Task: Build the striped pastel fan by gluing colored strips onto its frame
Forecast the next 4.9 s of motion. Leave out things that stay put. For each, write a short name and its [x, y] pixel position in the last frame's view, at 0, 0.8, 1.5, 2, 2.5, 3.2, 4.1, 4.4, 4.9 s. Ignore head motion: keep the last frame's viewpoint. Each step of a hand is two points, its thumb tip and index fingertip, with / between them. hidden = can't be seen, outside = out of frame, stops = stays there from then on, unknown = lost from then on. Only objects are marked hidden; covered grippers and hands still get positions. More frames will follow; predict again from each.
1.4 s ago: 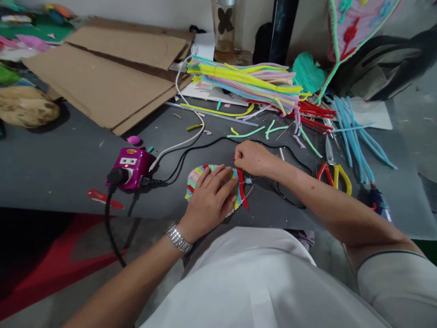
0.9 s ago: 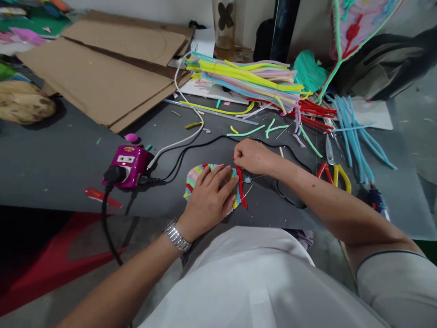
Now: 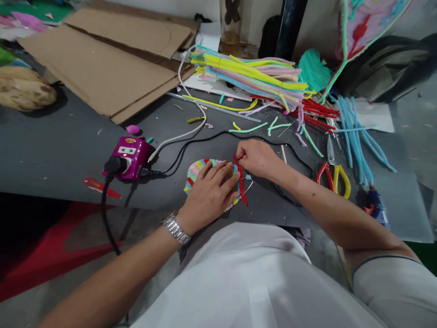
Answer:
right hand: [244, 160]/[238, 160] [251, 199]/[252, 208] [250, 199]/[253, 208] [249, 200]/[253, 208] [254, 198]/[250, 204] [253, 195]/[255, 205] [252, 198]/[255, 206] [250, 199]/[253, 207] [248, 200]/[250, 206]

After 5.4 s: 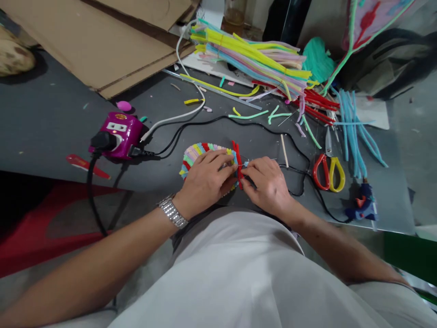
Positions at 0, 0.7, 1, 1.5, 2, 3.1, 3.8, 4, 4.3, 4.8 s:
right hand: [245, 177]/[244, 178] [271, 206]/[285, 217] [248, 173]/[248, 181] [266, 177]/[268, 184] [257, 194]/[255, 202] [246, 186]/[247, 195] [242, 186]/[244, 195] [241, 188]/[243, 194] [249, 149]/[239, 150] [239, 141]/[237, 143]

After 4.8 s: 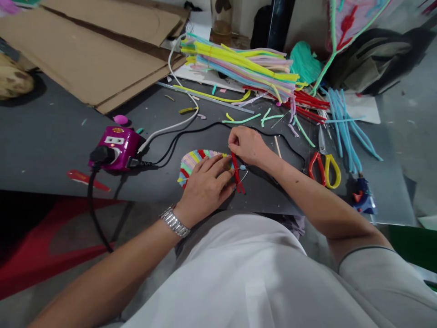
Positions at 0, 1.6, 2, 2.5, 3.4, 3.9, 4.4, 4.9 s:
right hand: [234, 145]/[232, 147] [327, 218]/[334, 232] [289, 213]/[284, 212] [244, 194]/[242, 196] [239, 204]/[234, 201] [238, 203]/[234, 199] [240, 203]/[237, 203] [246, 200]/[243, 191]

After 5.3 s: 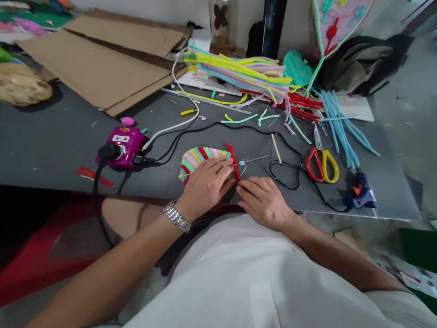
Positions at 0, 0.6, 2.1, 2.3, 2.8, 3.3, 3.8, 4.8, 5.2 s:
blue hot glue gun: [361, 193] [361, 193] [392, 214] [420, 204] [360, 145] [265, 138] [260, 141] stops
right hand: [240, 200]/[236, 191] [240, 203]/[236, 199] [381, 212]/[378, 226] [427, 209]/[418, 219] [338, 167]/[328, 167] [263, 146]/[265, 163] [256, 150]/[259, 161] [254, 152]/[256, 162] [256, 152]/[260, 164]

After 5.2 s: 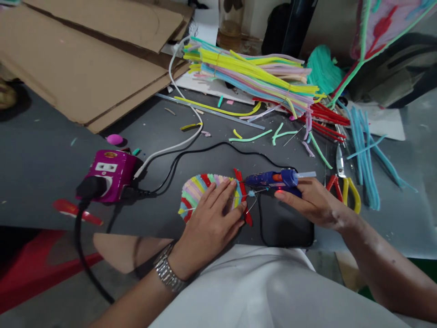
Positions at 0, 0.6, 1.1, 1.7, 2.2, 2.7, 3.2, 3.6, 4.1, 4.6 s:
blue hot glue gun: [279, 179] [278, 179] [279, 179] [277, 184] [284, 194] [284, 207] [283, 220] [283, 221] stops
right hand: [273, 191]/[273, 198] [273, 191]/[278, 201] [274, 192]/[276, 200] [275, 197]/[278, 205] [281, 208]/[281, 211] unknown

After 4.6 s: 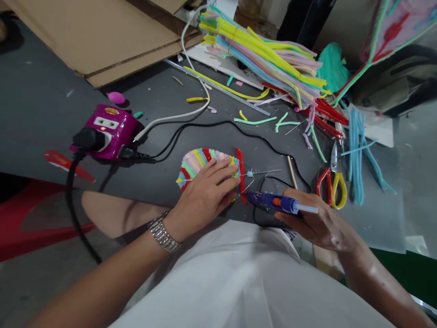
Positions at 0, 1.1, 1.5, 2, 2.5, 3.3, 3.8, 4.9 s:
blue hot glue gun: [277, 202] [280, 201] [279, 200] [278, 200] [278, 203] [278, 201] [276, 204] [394, 220]
right hand: [278, 214]/[285, 216] [281, 212]/[292, 218] [280, 211]/[293, 217] [279, 211]/[292, 216] [279, 213]/[293, 219] [279, 211]/[292, 217] [276, 216]/[289, 220] [410, 219]/[382, 218]

